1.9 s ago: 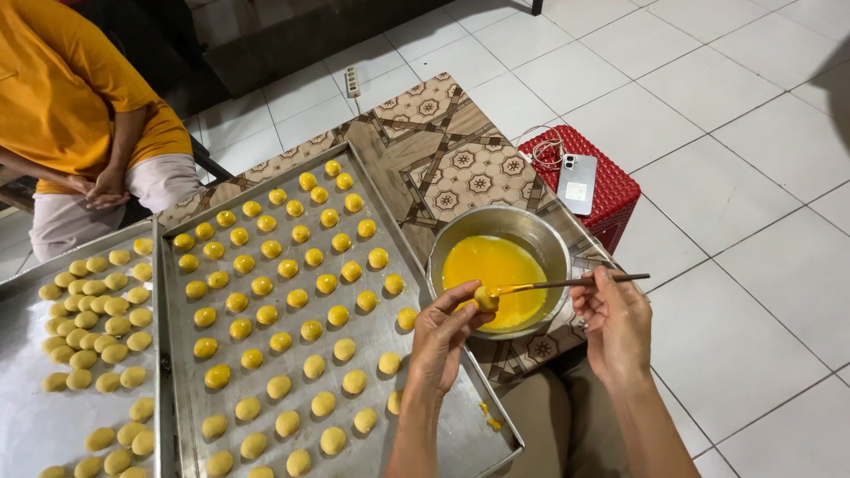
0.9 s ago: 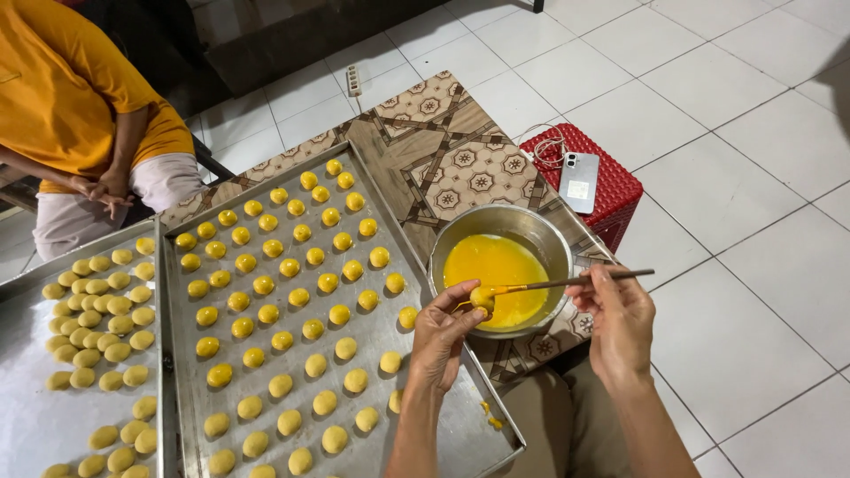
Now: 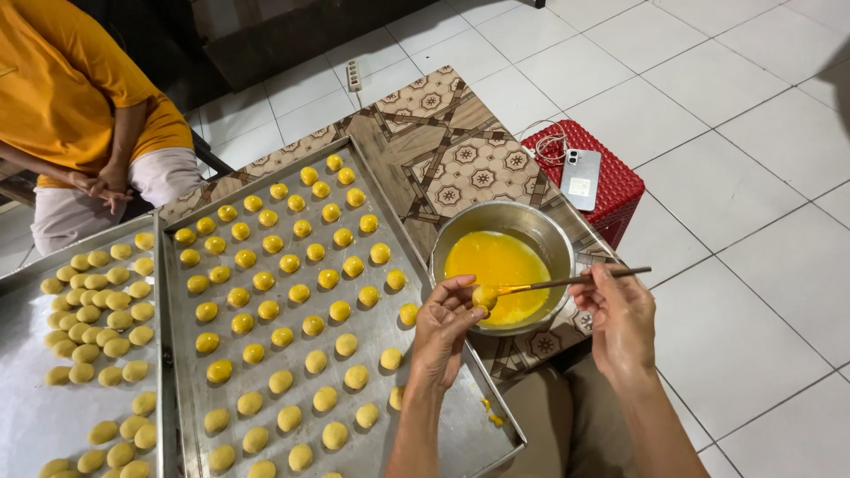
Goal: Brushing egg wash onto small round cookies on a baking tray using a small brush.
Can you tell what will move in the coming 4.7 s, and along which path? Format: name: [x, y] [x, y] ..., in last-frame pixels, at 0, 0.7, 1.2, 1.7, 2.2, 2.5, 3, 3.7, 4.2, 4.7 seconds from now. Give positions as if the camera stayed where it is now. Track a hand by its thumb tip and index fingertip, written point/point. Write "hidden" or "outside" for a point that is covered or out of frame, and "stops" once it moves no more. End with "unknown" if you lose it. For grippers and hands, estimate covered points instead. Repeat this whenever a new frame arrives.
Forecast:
small wooden-handled brush: [571, 280] [567, 276] [580, 272] [586, 271] [593, 273] [581, 282] [583, 283] [588, 280] stops
small round yellow cookie: [485, 297] [483, 299] [491, 304] [489, 305] [489, 303] [485, 300] [467, 292] [385, 318] stops
left hand: [484, 312]/[469, 277] [479, 309]/[473, 277] [482, 315]/[473, 281] [483, 316]/[473, 280] [479, 315]/[472, 280] [475, 310]/[468, 278] [461, 305]/[454, 280] [383, 325]/[382, 310] [387, 327]/[385, 312] [381, 327]/[377, 312]
right hand: [599, 268]/[586, 269] [597, 262]/[586, 267] [614, 258]/[599, 259] [618, 252]/[606, 256] [624, 257]/[611, 261] [610, 270]/[598, 273] [612, 273]/[606, 276] [611, 268]/[608, 276] stops

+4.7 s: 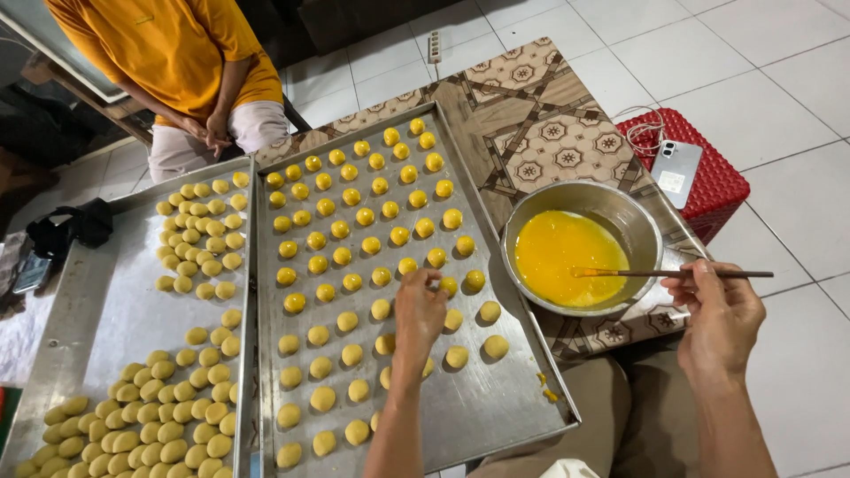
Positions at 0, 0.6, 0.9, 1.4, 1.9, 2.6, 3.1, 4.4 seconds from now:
small wooden-handled brush: [672, 274] [674, 288] [678, 291] stops
left hand: [443, 291]/[441, 277] [560, 384]/[526, 351] [569, 378]/[528, 347] [567, 381]/[528, 334] [561, 385]/[549, 339] [543, 371]/[537, 327] [543, 369]/[539, 331] [517, 395]/[564, 388]
right hand: [700, 264]/[694, 271] [701, 280]/[695, 284] [705, 281]/[698, 287] stops

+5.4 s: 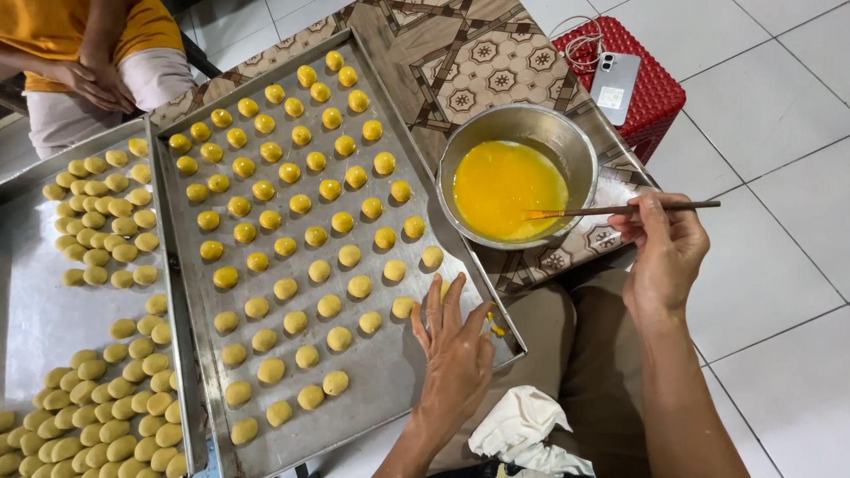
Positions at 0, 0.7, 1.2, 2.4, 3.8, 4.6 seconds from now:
small wooden-handled brush: [620, 210] [621, 210] [619, 211] [624, 211] [608, 200] [552, 212]
left hand: [476, 339]/[492, 307] [488, 350]/[499, 322] [511, 372]/[497, 321] [497, 368]/[507, 353] [281, 275]/[261, 252] [346, 270]/[341, 232]
right hand: [648, 196]/[641, 202] [648, 197]/[640, 204] [645, 198]/[639, 205] [649, 198]/[644, 205] [643, 189]/[635, 191] [556, 208]/[554, 204]

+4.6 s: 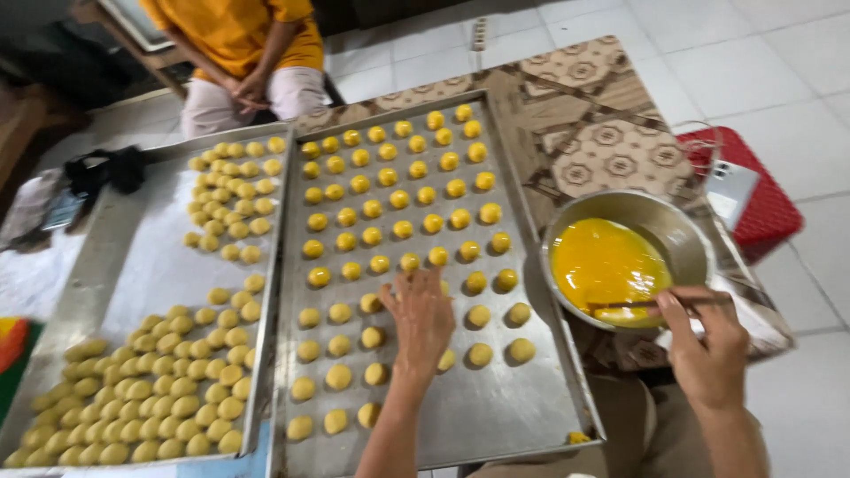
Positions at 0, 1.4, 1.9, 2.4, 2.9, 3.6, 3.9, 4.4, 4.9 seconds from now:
small wooden-handled brush: [660, 303] [728, 306] [719, 305] [708, 302] [712, 304] [735, 311] [724, 303] [705, 301] [719, 309]
small round yellow cookie: [442, 287] [601, 285] [604, 289] [606, 291] [611, 292] [606, 289] stops
left hand: [431, 300]/[436, 264] [606, 305]/[597, 256] [608, 309]/[599, 258] [608, 313]/[605, 259] [612, 312]/[597, 260] [611, 304]/[585, 256] [612, 304]/[586, 257] [603, 297]/[583, 261] [597, 292]/[593, 267]
right hand: [667, 300]/[664, 295] [770, 308]/[750, 310] [764, 302]/[745, 302] [750, 294]/[735, 299] [761, 301]/[743, 300] [776, 307]/[760, 310] [765, 297]/[747, 300] [727, 297]/[711, 299] [760, 307]/[740, 309]

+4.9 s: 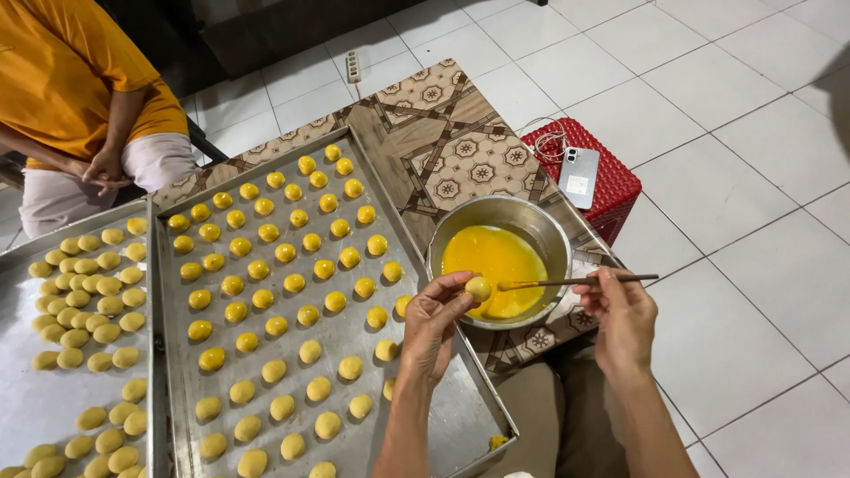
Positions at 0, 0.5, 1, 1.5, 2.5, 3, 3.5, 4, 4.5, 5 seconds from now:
small wooden-handled brush: [578, 281] [577, 279] [565, 271] [564, 267] [561, 272] [571, 275] [568, 277] [575, 280] [560, 283] [563, 283]
left hand: [473, 297]/[468, 274] [473, 300]/[465, 276] [476, 303]/[460, 273] [480, 308]/[461, 274] [471, 299]/[458, 276] [469, 301]/[455, 275] [463, 298]/[446, 271] [469, 298]/[447, 268] stops
right hand: [605, 272]/[592, 277] [607, 268]/[593, 274] [591, 254]/[579, 259] [588, 247]/[582, 250] [592, 256]/[582, 259] [603, 261]/[590, 263] [581, 262]/[567, 268] [605, 271]/[593, 275] [589, 271]/[576, 274] [597, 271]/[583, 272]

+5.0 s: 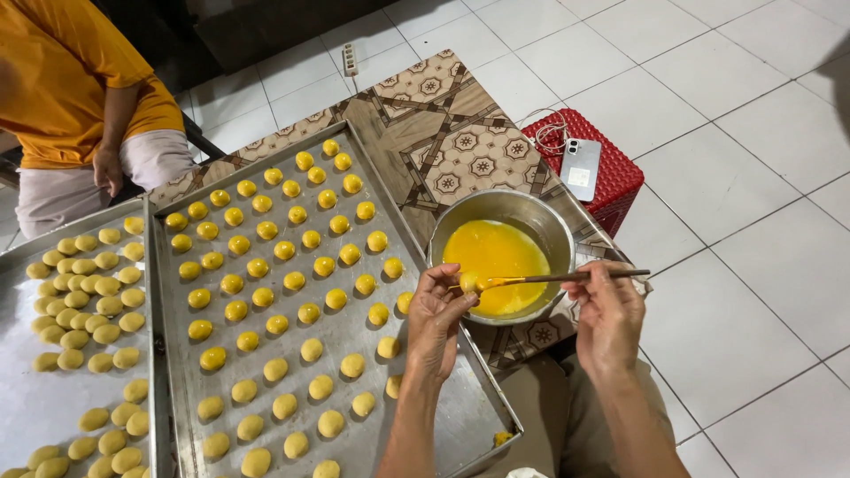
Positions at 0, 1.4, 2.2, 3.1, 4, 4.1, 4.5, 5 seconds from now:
small wooden-handled brush: [566, 278] [562, 282] [574, 275] [572, 285] [584, 274] [588, 270] [585, 265] [590, 270]
small round yellow cookie: [473, 281] [465, 283] [461, 275] [469, 270] [481, 277] [485, 279] [495, 287] [489, 284]
left hand: [476, 297]/[454, 266] [454, 287]/[447, 269] [453, 284]/[441, 268] [462, 278]/[444, 266] [473, 287]/[454, 264] [477, 289]/[455, 263] [492, 296]/[464, 264] [484, 292]/[459, 264]
right hand: [600, 265]/[586, 266] [590, 270]/[579, 275] [604, 266]/[590, 267] [602, 282]/[588, 283] [619, 267]/[604, 268] [625, 263]/[608, 262] [616, 253]/[602, 258] [621, 259]/[608, 262]

